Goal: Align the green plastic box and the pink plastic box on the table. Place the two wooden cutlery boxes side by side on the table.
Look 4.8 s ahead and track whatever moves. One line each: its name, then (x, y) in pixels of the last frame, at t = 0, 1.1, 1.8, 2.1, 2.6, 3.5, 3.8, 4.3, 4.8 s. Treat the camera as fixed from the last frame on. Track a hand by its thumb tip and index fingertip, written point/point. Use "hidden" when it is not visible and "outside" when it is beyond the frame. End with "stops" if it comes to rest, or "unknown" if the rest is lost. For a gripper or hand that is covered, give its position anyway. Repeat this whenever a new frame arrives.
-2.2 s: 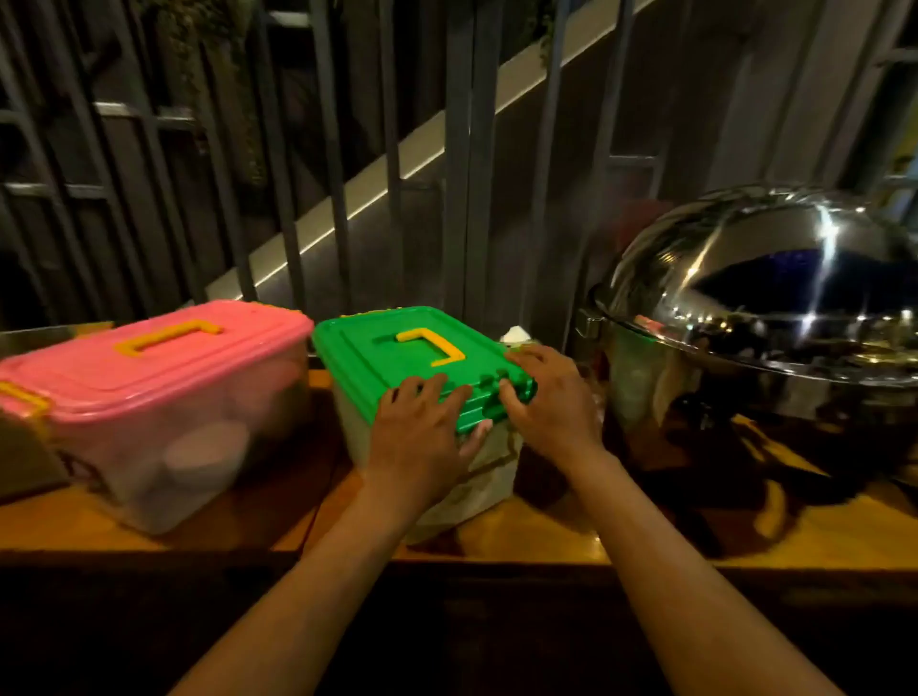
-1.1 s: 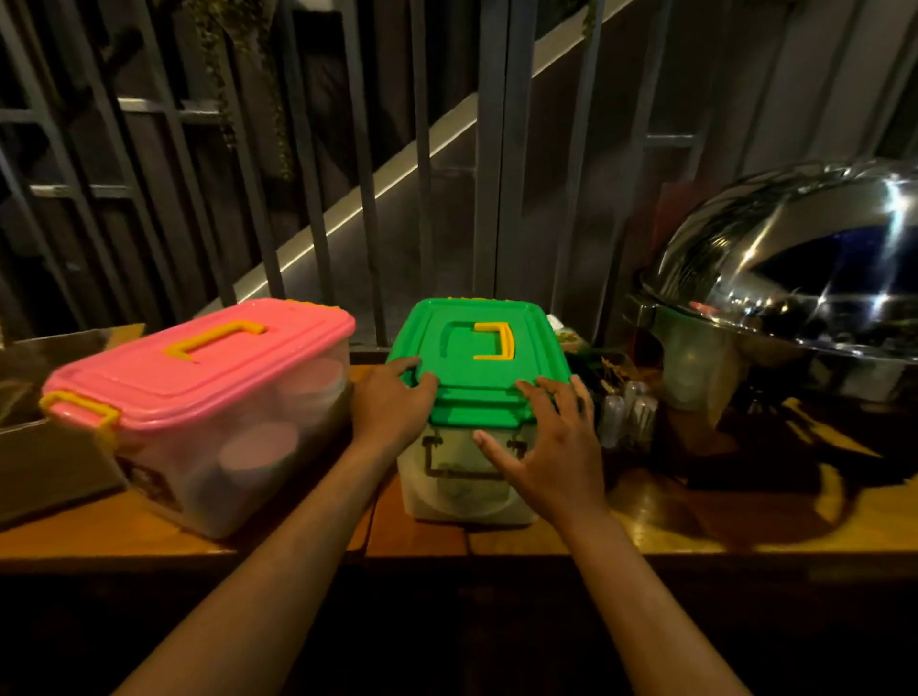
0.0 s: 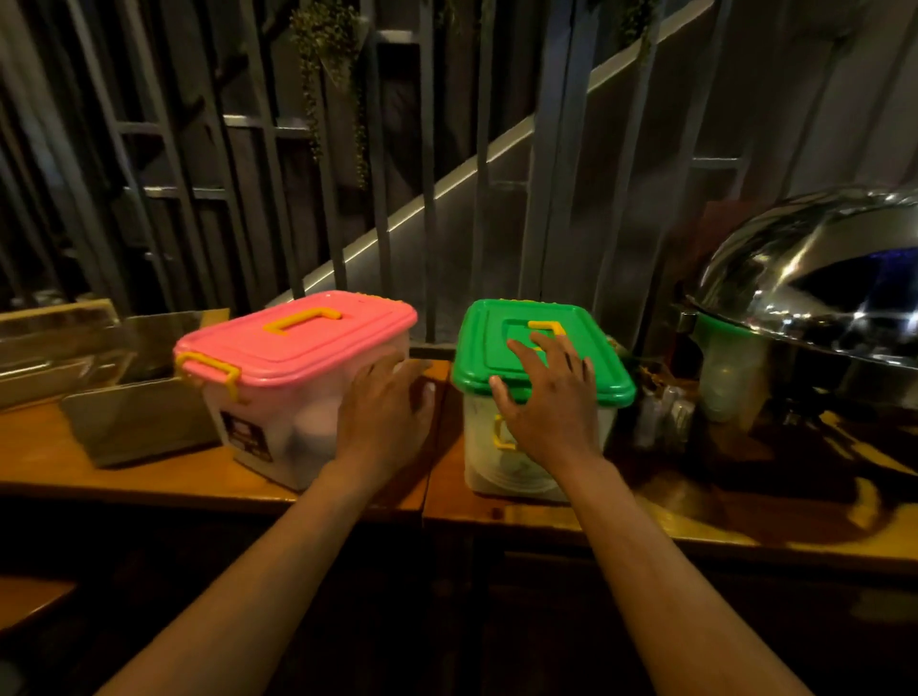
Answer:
pink-lidded plastic box: (294, 380) (313, 380) (383, 379) (384, 381) (397, 378) stops
wooden cutlery box with black chopsticks: (143, 390) (143, 390) (143, 390) (143, 390) (143, 390) (164, 380) (176, 382) (198, 389) (219, 384)
left hand: (427, 386)/(426, 369) (246, 369)/(244, 337) (351, 377)/(329, 343) (349, 379)/(326, 343) (183, 388)/(182, 365) (78, 377)/(106, 347) (117, 392)/(132, 356) (135, 366)/(152, 335) (170, 371)/(169, 346)
right hand: (494, 379)/(509, 346) (268, 394)/(292, 365) (384, 398)/(398, 367) (384, 397)/(396, 364) (239, 394)/(243, 365) (95, 375)/(135, 369) (96, 367)/(160, 363) (173, 407)/(202, 364) (213, 403)/(239, 354)

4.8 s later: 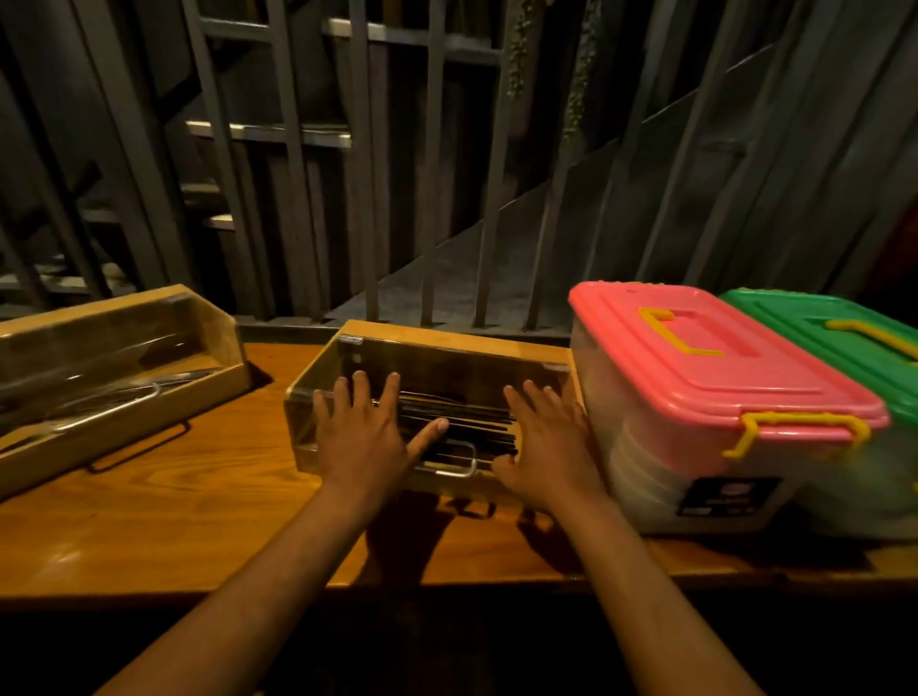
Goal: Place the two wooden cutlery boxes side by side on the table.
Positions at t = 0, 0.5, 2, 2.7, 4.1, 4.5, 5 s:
wooden cutlery box with black chopsticks: (442, 413) (458, 414) (348, 413) stops
wooden cutlery box with metal ladles: (112, 385) (112, 385) (70, 380) (98, 400) (241, 405) (253, 403) (265, 404)
left hand: (443, 414)/(390, 369) (452, 419)/(411, 376) (50, 402)/(22, 352) (52, 426)/(45, 358) (99, 423)/(106, 356) (124, 423)/(129, 356) (107, 444)/(98, 376)
right hand: (494, 452)/(506, 379) (539, 444)/(532, 372) (117, 435)/(126, 388) (145, 402)/(166, 335) (164, 432)/(223, 369) (185, 430)/(239, 366) (191, 434)/(244, 368)

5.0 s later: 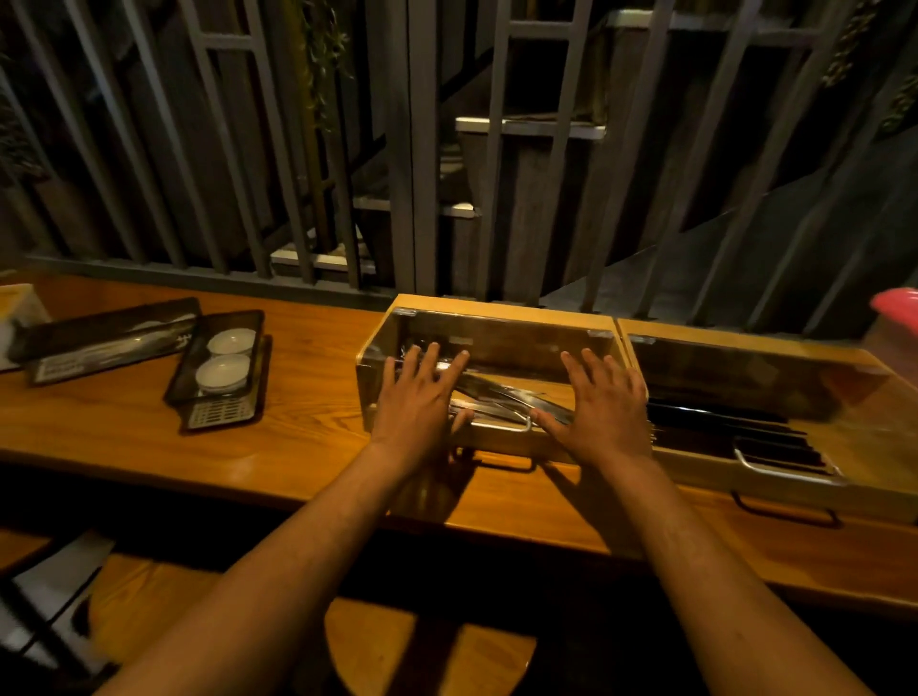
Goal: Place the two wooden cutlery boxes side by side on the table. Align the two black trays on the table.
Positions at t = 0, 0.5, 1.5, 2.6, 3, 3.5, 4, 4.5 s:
wooden cutlery box with metal ladles: (498, 380) (542, 382) stops
black tray with small white dishes: (222, 369) (222, 369) (291, 365) (335, 367) (364, 372) stops
black tray with white spoons: (108, 342) (108, 342) (108, 342) (108, 342) (118, 334) (119, 353) (152, 346) (165, 345)
left hand: (476, 405)/(464, 346) (180, 445)/(183, 411) (211, 360)/(218, 321) (193, 378)/(199, 338) (83, 346)/(87, 316) (64, 358)/(94, 336) (102, 353)/(123, 321) (116, 357)/(135, 320)
right hand: (534, 405)/(568, 350) (267, 412)/(294, 384) (274, 385)/(281, 359) (273, 373)/(283, 340) (127, 376)/(140, 349) (102, 361)/(123, 328) (127, 370)/(149, 329) (148, 381)/(167, 328)

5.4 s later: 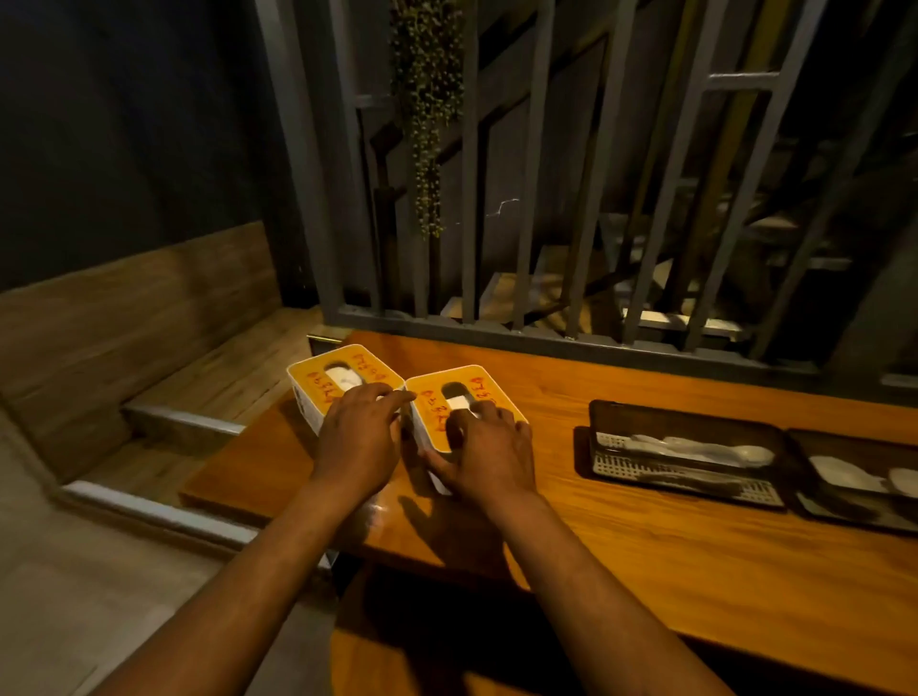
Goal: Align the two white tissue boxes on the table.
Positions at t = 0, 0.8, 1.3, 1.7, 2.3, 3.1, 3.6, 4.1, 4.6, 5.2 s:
white tissue box with orange top: (466, 419) (530, 416) (535, 417) (534, 416) (534, 416) (534, 416) (534, 416) (534, 416) (530, 392) (536, 337)
white tissue box with orange top: (341, 387) (341, 387) (341, 387) (342, 390) (380, 394) (454, 327) stops
left hand: (398, 413)/(407, 385) (506, 435)/(509, 396) (517, 449)/(515, 396) (370, 390)/(380, 366) (342, 406)/(356, 374) (422, 340)/(436, 305) (427, 341)/(438, 297) (463, 381)/(477, 344) (498, 407)/(506, 371) (506, 356)/(515, 317)
right hand: (422, 447)/(448, 428) (552, 445)/(557, 399) (564, 444)/(567, 396) (450, 420)/(457, 380) (374, 419)/(379, 385) (449, 356)/(463, 316) (454, 358)/(467, 310) (503, 388)/(516, 370) (530, 430)/(531, 385) (532, 374)/(540, 325)

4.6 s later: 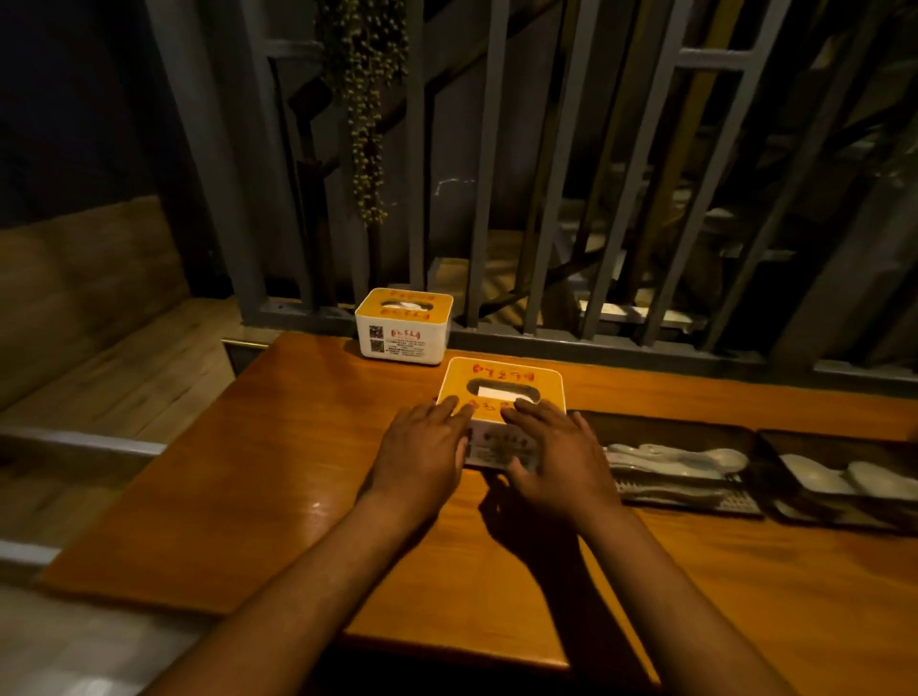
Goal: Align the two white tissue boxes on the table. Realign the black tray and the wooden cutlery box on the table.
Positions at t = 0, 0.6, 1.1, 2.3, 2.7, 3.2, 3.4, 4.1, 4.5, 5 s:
black tray with small white dishes: (843, 484) (843, 484) (843, 484) (843, 484) (843, 484) (843, 484) (843, 484) (843, 484) (836, 478) (803, 446)
black tray with white spoons: (670, 464) (670, 464) (670, 464) (650, 445) (620, 385) (599, 355) stops
white tissue box with orange top: (501, 409) (497, 340) (493, 329) (485, 334) stops
left hand: (468, 434)/(475, 390) (467, 363)/(475, 318) (467, 361)/(472, 308) (640, 454)/(635, 444) (604, 390)/(602, 379) (576, 362)/(580, 336) (572, 362)/(580, 332) (706, 417)/(705, 388) (881, 505)/(863, 469) (842, 485)/(827, 436)
right hand: (506, 458)/(503, 403) (496, 383)/(502, 327) (497, 373)/(498, 316) (717, 475)/(697, 434) (656, 420)/(653, 371) (629, 387)/(629, 336) (627, 387)/(627, 334) (717, 428)/(705, 388) outside/(904, 472) (894, 499)/(877, 438)

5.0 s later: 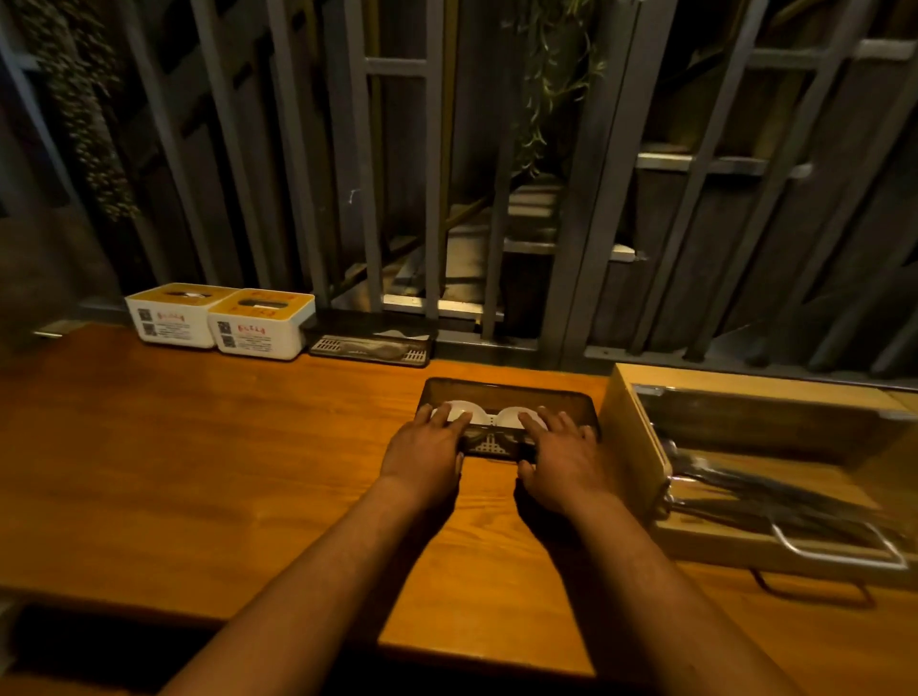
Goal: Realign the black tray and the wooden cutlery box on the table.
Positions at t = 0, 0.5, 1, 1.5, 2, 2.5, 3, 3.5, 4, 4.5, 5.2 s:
wooden cutlery box with metal ladles: (767, 466) (767, 466) (767, 466) (767, 466) (767, 466) (739, 450) (686, 393) (673, 376) (683, 372) stops
black tray with small white dishes: (506, 420) (498, 365) (495, 353) (503, 355) stops
left hand: (465, 448)/(469, 404) (459, 386)/(467, 347) (462, 377)/(468, 333) (513, 386)/(509, 362) (786, 506)/(758, 457) (748, 475)/(723, 414) (677, 399)/(661, 355) (664, 378)/(647, 337) (665, 379)/(648, 334) outside outside
right hand: (517, 460)/(521, 406) (493, 402)/(511, 350) (498, 393)/(510, 336) (521, 371)/(528, 338) (815, 513)/(798, 453) (841, 497)/(842, 422) (753, 417)/(757, 363) (731, 391)/(735, 343) (737, 391)/(743, 343) outside outside

